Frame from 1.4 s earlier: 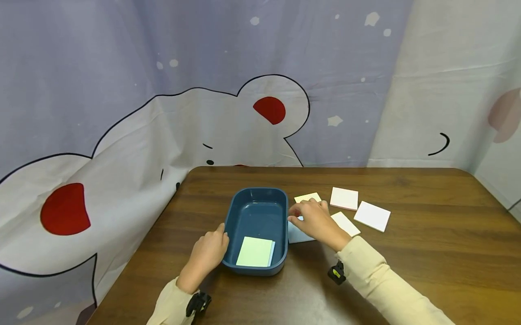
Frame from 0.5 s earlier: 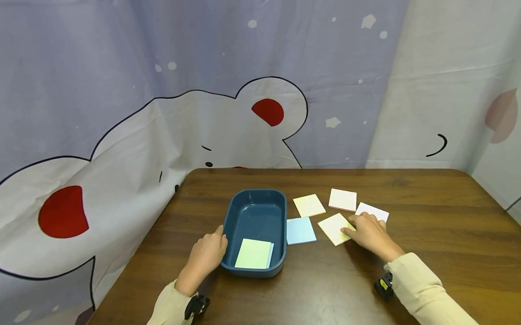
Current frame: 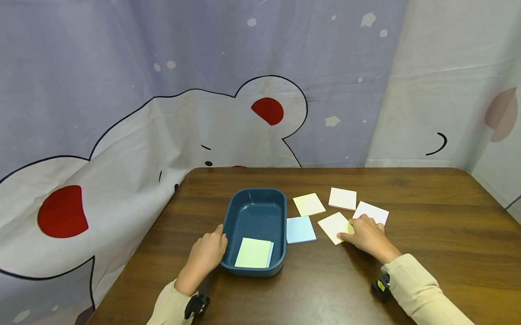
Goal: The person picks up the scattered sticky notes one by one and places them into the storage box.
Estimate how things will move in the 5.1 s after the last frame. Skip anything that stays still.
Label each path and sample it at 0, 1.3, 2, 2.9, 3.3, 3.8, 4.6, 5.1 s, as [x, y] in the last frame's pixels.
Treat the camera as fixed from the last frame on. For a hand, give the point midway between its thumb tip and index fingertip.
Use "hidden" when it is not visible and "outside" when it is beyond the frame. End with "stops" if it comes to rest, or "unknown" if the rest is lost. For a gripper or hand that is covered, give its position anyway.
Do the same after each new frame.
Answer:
yellow sticky note pad: [338, 228] [338, 228] [335, 222] [292, 218] [273, 224] [259, 236] [254, 250] [254, 251]
right hand: [343, 235] [345, 224] [343, 213] [299, 208] [280, 214] [265, 224] [257, 237] [261, 242]

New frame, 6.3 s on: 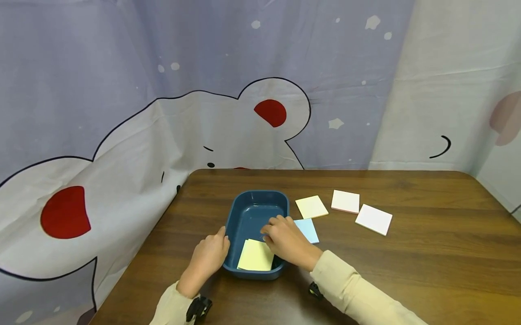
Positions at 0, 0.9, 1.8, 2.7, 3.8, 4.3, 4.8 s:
right hand: [263, 235] [316, 211] [368, 211] [377, 216] [377, 224] [379, 221] [379, 217]

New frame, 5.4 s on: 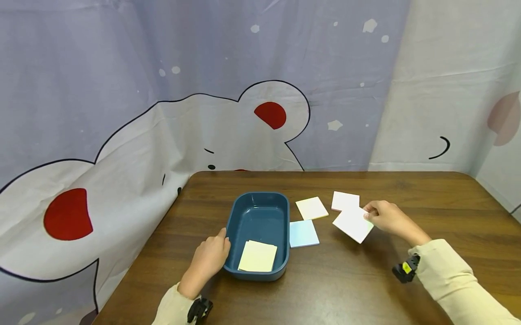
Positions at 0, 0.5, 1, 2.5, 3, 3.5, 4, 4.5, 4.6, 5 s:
pale green sticky note pad: [355, 223] [332, 218] [304, 222] [259, 251] [257, 256] stops
right hand: [361, 213] [338, 209] [310, 211] [264, 237] [260, 244] [262, 245] [263, 245] [263, 244] [262, 241] [263, 230]

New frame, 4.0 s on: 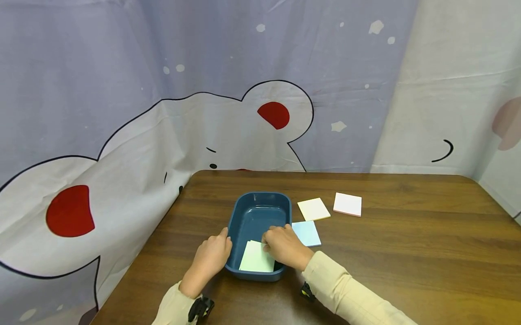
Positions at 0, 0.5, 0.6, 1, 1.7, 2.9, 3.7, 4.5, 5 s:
right hand: [264, 245] [264, 244] [263, 241] [265, 230] [287, 214] [306, 230] [309, 235] [312, 231] [315, 229]

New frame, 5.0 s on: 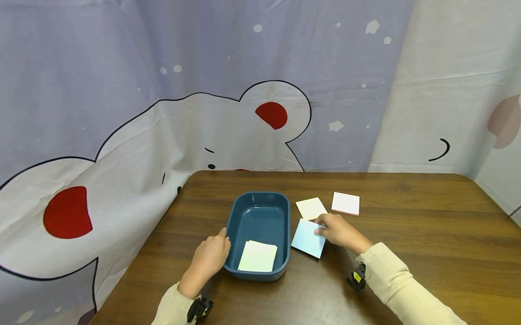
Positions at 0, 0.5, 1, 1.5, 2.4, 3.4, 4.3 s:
light blue sticky note pad: [309, 238] [312, 231] [310, 223] [308, 216] [268, 235] [260, 254] [260, 256]
right hand: [314, 228] [318, 220] [316, 212] [314, 206] [273, 223] [264, 241] [263, 245]

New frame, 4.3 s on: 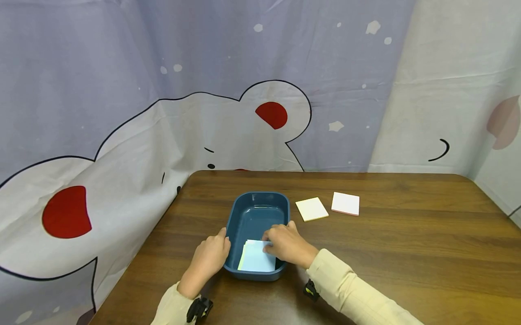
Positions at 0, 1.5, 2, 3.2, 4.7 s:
right hand: [263, 245] [266, 239] [286, 211] [345, 199] [352, 212]

